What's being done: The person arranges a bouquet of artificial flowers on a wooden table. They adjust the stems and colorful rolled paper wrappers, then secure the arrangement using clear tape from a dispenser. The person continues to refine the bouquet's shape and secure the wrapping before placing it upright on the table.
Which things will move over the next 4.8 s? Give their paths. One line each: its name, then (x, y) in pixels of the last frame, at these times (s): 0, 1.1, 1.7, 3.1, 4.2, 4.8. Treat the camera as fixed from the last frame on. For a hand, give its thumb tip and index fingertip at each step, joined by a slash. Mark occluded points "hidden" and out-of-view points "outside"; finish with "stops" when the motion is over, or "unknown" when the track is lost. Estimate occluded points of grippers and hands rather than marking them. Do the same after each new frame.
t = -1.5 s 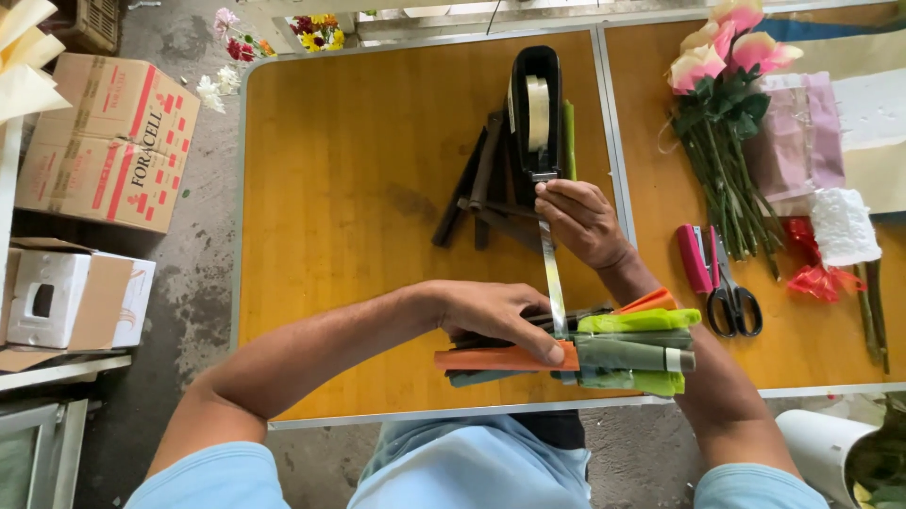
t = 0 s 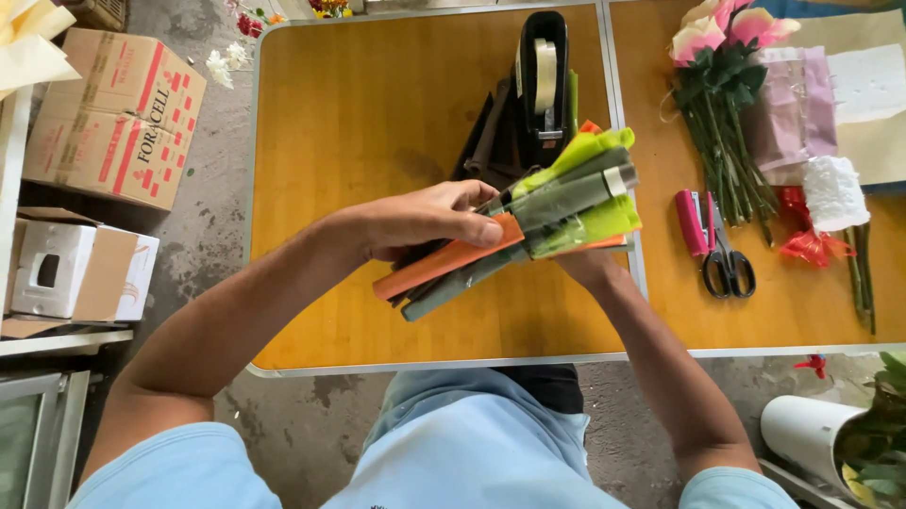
bundle of green, orange and grey paper rolls: (512, 226) (488, 195) (500, 214) (495, 213) (499, 225) (504, 240)
strip of clear tape: hidden (508, 242) (509, 235) (512, 235) (522, 261) (511, 248)
left hand: (502, 232)/(504, 214) (476, 197)/(476, 193) (501, 242)/(489, 189) (493, 226)/(489, 211) (489, 221)/(490, 235) (513, 249)/(503, 241)
right hand: (535, 227)/(544, 217) (517, 268)/(549, 280) (518, 229)/(550, 253) (511, 238)/(515, 241) (534, 269)/(527, 286) (513, 241)/(523, 244)

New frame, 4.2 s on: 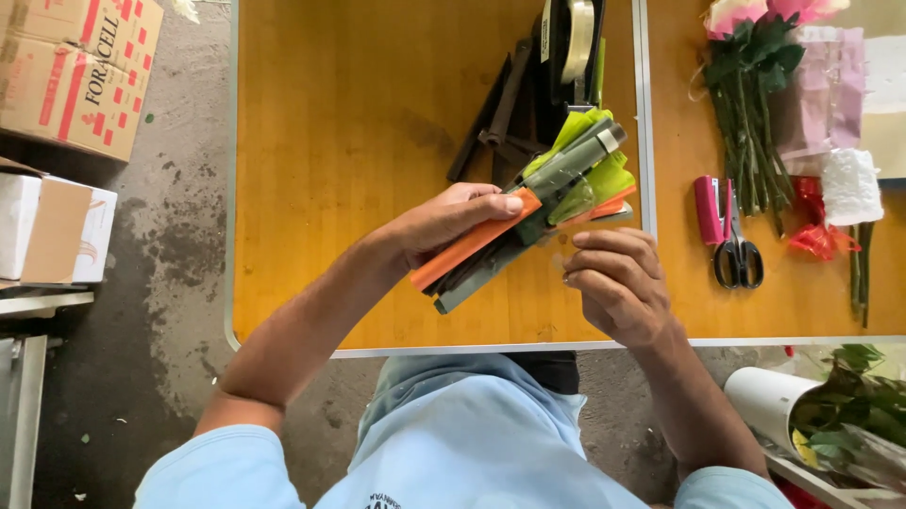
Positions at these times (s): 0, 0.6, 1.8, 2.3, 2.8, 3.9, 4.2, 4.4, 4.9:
bundle of green, orange and grey paper rolls: (527, 209) (534, 228) (474, 166) (457, 157) (420, 124) (378, 96) (372, 95) (378, 98) (389, 118)
strip of clear tape: (558, 254) (547, 239) hidden hidden hidden hidden hidden hidden hidden
left hand: (519, 205)/(513, 218) (543, 239)/(525, 225) (430, 168)/(474, 174) (437, 159)/(456, 159) (449, 173)/(419, 122) (406, 146)/(368, 108) (389, 146)/(343, 127) (387, 151)/(344, 135) (402, 173)/(358, 100)
right hand: (572, 264)/(561, 282) (550, 233)/(560, 236) (503, 206)/(533, 168) (495, 185)/(497, 158) (469, 190)/(495, 143) (423, 163)/(432, 124) (414, 140)/(413, 120) (414, 144)/(409, 125) (419, 149)/(414, 135)

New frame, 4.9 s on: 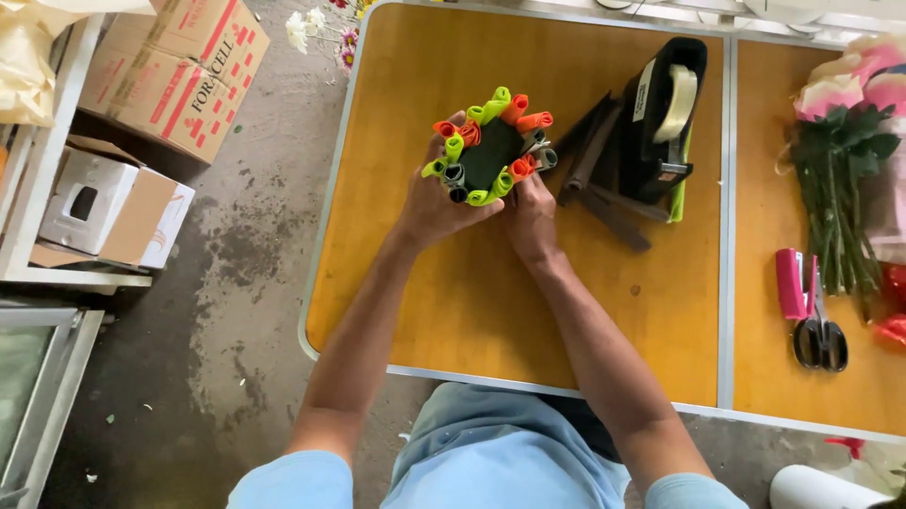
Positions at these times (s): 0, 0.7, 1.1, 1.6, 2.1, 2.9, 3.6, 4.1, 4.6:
bundle of green, orange and grey paper rolls: (490, 153) (470, 130) (460, 138) (414, 173) (425, 186) (436, 148) (423, 147) (463, 156) (456, 154)
pair of dark brown paper rolls: (585, 144) (585, 144) (585, 144) (585, 144) (585, 144) (578, 145) (600, 180) (524, 249) (504, 212)
left hand: (498, 203)/(470, 133) (495, 184)/(459, 144) (479, 183)/(471, 154) (394, 196)/(422, 129) (405, 209)/(456, 158) (431, 175)/(435, 132) (414, 131)/(394, 100) (462, 159)/(419, 120) (472, 169)/(414, 112)
right hand: (507, 185)/(505, 171) (568, 150)/(562, 136) (480, 206)/(489, 172) (496, 236)/(477, 208) (533, 198)/(527, 188) (555, 155)/(552, 146) (574, 202)/(587, 158) (510, 252)/(515, 218) (504, 216)/(501, 191)

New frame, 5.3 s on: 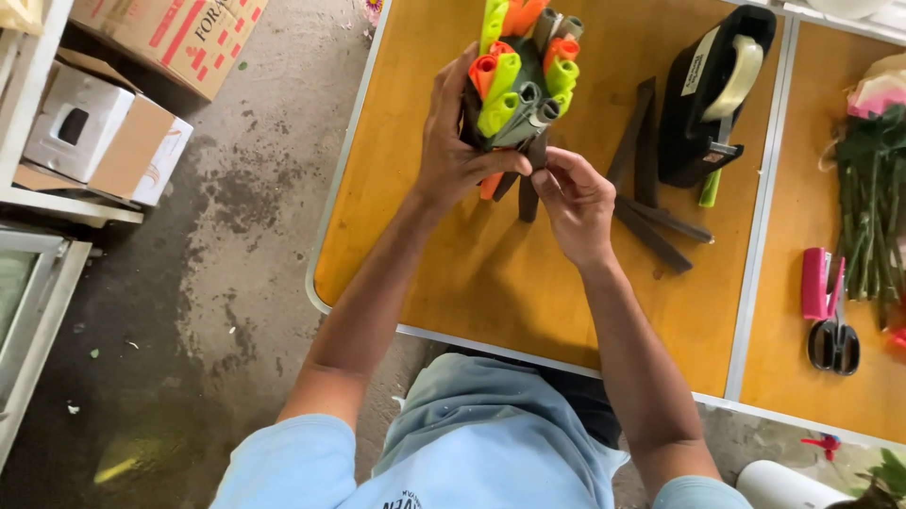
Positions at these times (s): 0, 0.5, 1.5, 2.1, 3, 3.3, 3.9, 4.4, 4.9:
bundle of green, orange and grey paper rolls: (517, 96) (497, 82) (494, 78) (435, 64) (484, 68) (469, 92) (487, 106) (498, 113) (519, 124)
pair of dark brown paper rolls: (527, 167) (531, 161) (521, 164) (483, 131) (521, 152) (482, 176) (480, 191) (491, 203) (512, 209)
pair of dark brown paper rolls: (637, 144) (637, 144) (637, 144) (637, 144) (637, 144) (645, 129) (571, 178) (529, 194) (551, 202)
left hand: (530, 168)/(470, 50) (520, 145)/(442, 41) (520, 136)/(442, 48) (476, 92)/(384, 28) (510, 127)/(442, 49) (454, 98)/(458, 65) (479, 113)/(479, 101) (519, 132)/(517, 114) (516, 137)/(532, 106)
right hand: (537, 175)/(537, 155) (540, 167)/(540, 152) (522, 151)/(516, 142) (498, 171)/(504, 137) (541, 148)/(544, 153) (610, 128)/(631, 108) (564, 155)/(572, 130) (511, 168)/(520, 131) (531, 164)/(541, 137)

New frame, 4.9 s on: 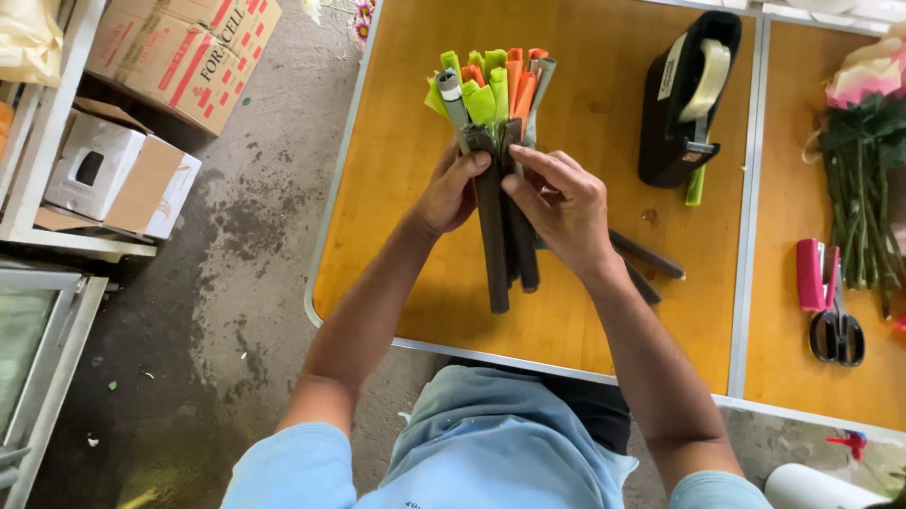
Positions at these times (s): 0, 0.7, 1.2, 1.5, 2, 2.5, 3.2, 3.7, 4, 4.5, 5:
bundle of green, orange and grey paper rolls: (495, 139) (481, 138) stops
pair of dark brown paper rolls: (491, 219) (511, 203) (501, 185) (502, 192) (507, 186) (508, 185) (573, 186) (515, 179) (509, 175) (506, 187) (507, 192)
pair of dark brown paper rolls: (520, 209) (521, 199) (503, 192) (501, 199) (496, 195) (495, 193) (492, 254) stops
left hand: (493, 151)/(507, 121) (506, 143)/(469, 110) (485, 133)/(461, 100) (493, 145)/(468, 101) (494, 137)/(463, 100) (495, 141)/(460, 98) (477, 121)/(466, 98) (487, 132)/(458, 98) (489, 131)/(453, 97) (490, 136)/(445, 94) (494, 141)/(451, 93)
right hand: (508, 176)/(515, 149) (516, 166)/(519, 141) (511, 158)/(509, 135) (508, 160)/(509, 134) (496, 169)/(513, 128) (493, 177)/(507, 123) (575, 157)/(580, 114) (524, 152)/(514, 141) (521, 152)/(520, 128) (494, 178)/(512, 150) (504, 165)/(505, 146)

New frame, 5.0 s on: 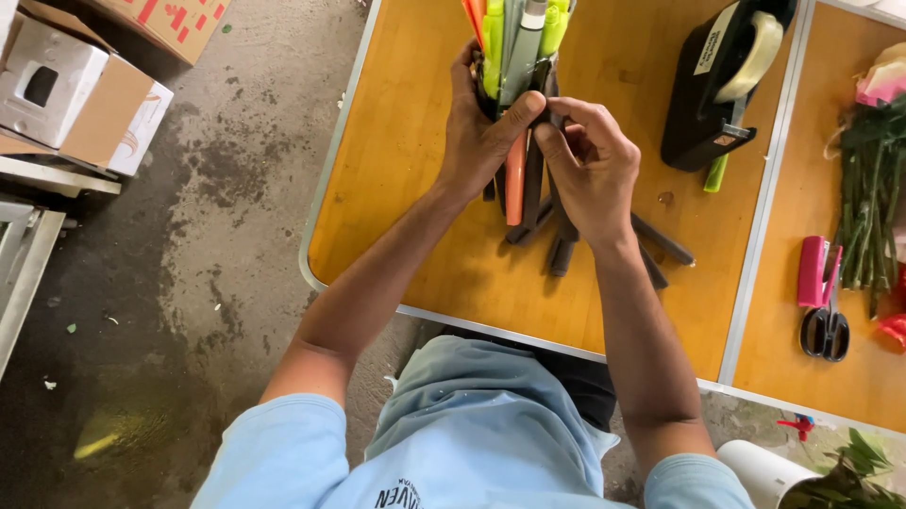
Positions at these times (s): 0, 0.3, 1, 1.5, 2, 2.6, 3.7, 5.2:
bundle of green, orange and grey paper rolls: (514, 88) (521, 86) (526, 85) (509, 76) (490, 74) (531, 98) (541, 114) (544, 113)
pair of dark brown paper rolls: (541, 158) (545, 157) (541, 157) (528, 145) (475, 142) (514, 177) (540, 188) (538, 182)
pair of dark brown paper rolls: (553, 233) (553, 233) (553, 233) (553, 233) (600, 207) (602, 180) stops
left hand: (538, 99)/(488, 38) (544, 108)/(487, 34) (542, 95)/(494, 29) (532, 88)/(495, 28) (463, 67)/(524, 60) (539, 104)/(544, 89) (541, 103)/(565, 71) (555, 115)/(548, 92)
right hand: (542, 127)/(547, 106) (542, 128)/(555, 110) (557, 124)/(549, 102) (595, 113)/(595, 85) (565, 183)/(575, 185) (544, 146)/(570, 110) (559, 150)/(561, 148) (563, 144)/(582, 129)

